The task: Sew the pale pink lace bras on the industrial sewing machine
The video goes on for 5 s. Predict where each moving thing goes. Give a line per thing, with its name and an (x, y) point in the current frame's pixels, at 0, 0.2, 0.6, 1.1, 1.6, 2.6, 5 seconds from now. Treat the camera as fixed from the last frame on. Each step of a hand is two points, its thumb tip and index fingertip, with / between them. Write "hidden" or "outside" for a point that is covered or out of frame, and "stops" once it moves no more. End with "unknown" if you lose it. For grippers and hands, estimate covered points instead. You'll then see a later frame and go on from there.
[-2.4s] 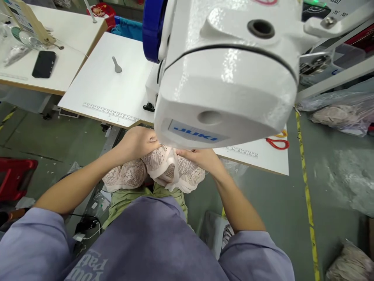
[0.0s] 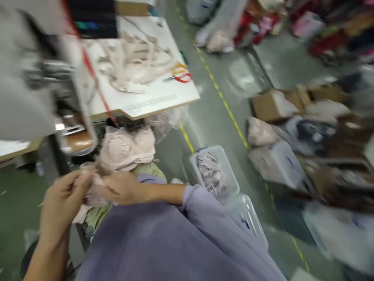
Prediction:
pale pink lace bra: (93, 186) (109, 185) (127, 194) (125, 184) (79, 168) (89, 163) (117, 162)
pale pink lace bra: outside outside outside outside outside outside (88, 229)
right hand: (97, 192)/(110, 193) (93, 188)/(108, 186) (96, 190)/(107, 185) (105, 179)/(108, 175) (87, 146)/(108, 146) (100, 140)/(114, 143) (122, 228)/(128, 218)

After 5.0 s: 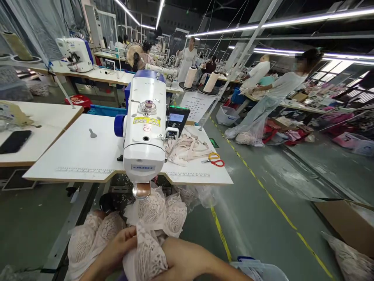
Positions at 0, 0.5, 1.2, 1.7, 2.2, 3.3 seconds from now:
pale pink lace bra: (146, 256) (150, 230) (151, 241) (148, 207) (150, 205) (154, 207)
left hand: (143, 238)/(144, 245) (142, 212)/(141, 221) (157, 227)/(153, 237) (138, 188)/(132, 194) (138, 186)/(136, 188) (155, 219)/(159, 207)

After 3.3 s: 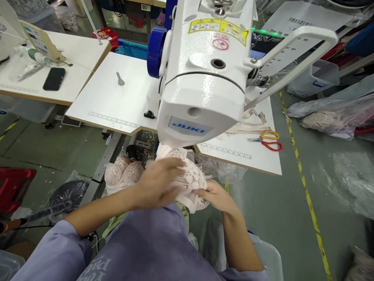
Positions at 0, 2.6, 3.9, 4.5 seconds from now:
pale pink lace bra: (181, 176) (171, 166) stops
right hand: (192, 190)/(189, 198) (187, 165)/(184, 160) (173, 150)/(172, 149) (174, 150)/(181, 158)

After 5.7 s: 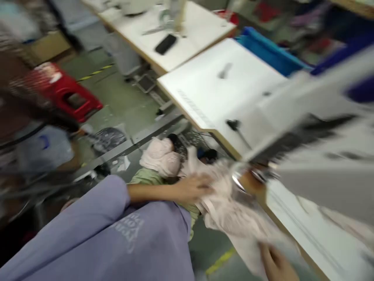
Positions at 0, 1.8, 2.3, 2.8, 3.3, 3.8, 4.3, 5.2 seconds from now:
pale pink lace bra: (231, 211) (207, 178) (230, 193) (230, 193) hidden hidden hidden hidden
pale pink lace bra: (160, 158) (161, 156) (197, 191) (210, 225) (211, 203) (220, 185) (218, 186) (222, 195)
left hand: (201, 200)/(212, 192) (160, 159)/(152, 162) (218, 191)/(205, 188) (249, 229)/(221, 206) (251, 201)/(226, 189) (249, 161)/(247, 160) (246, 160)/(240, 159) (254, 188)/(262, 184)

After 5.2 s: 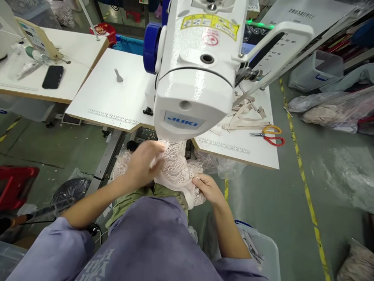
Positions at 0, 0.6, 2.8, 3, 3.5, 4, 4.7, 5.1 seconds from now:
pale pink lace bra: (175, 172) (199, 189) (167, 154) (170, 158) (178, 161) (167, 162) (167, 149) (171, 152)
left hand: (166, 160)/(167, 153) (174, 177)/(166, 183) (156, 135)/(158, 132) (153, 135)/(154, 131) (151, 146)/(153, 142) (165, 152)/(161, 158) (158, 137)/(159, 137) (151, 148)/(146, 137)
right hand: (192, 179)/(187, 186) (179, 183)/(174, 171) (188, 152)/(178, 148) (188, 166)/(185, 157) (207, 158)/(203, 154) (173, 156)/(177, 165) (172, 145)/(171, 147) (177, 147)/(185, 157)

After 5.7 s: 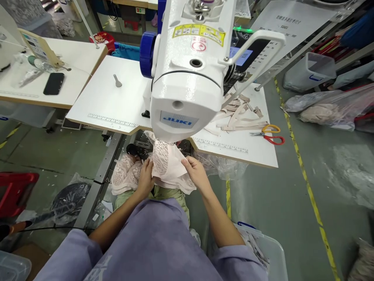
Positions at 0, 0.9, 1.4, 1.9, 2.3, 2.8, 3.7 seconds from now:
pale pink lace bra: (169, 164) (163, 175) (184, 177) (184, 177) hidden hidden hidden
pale pink lace bra: (126, 174) (122, 182) (146, 186) (168, 189) (170, 191) (170, 169) (165, 168)
right hand: (181, 159)/(186, 168) (165, 175)/(164, 176) unknown

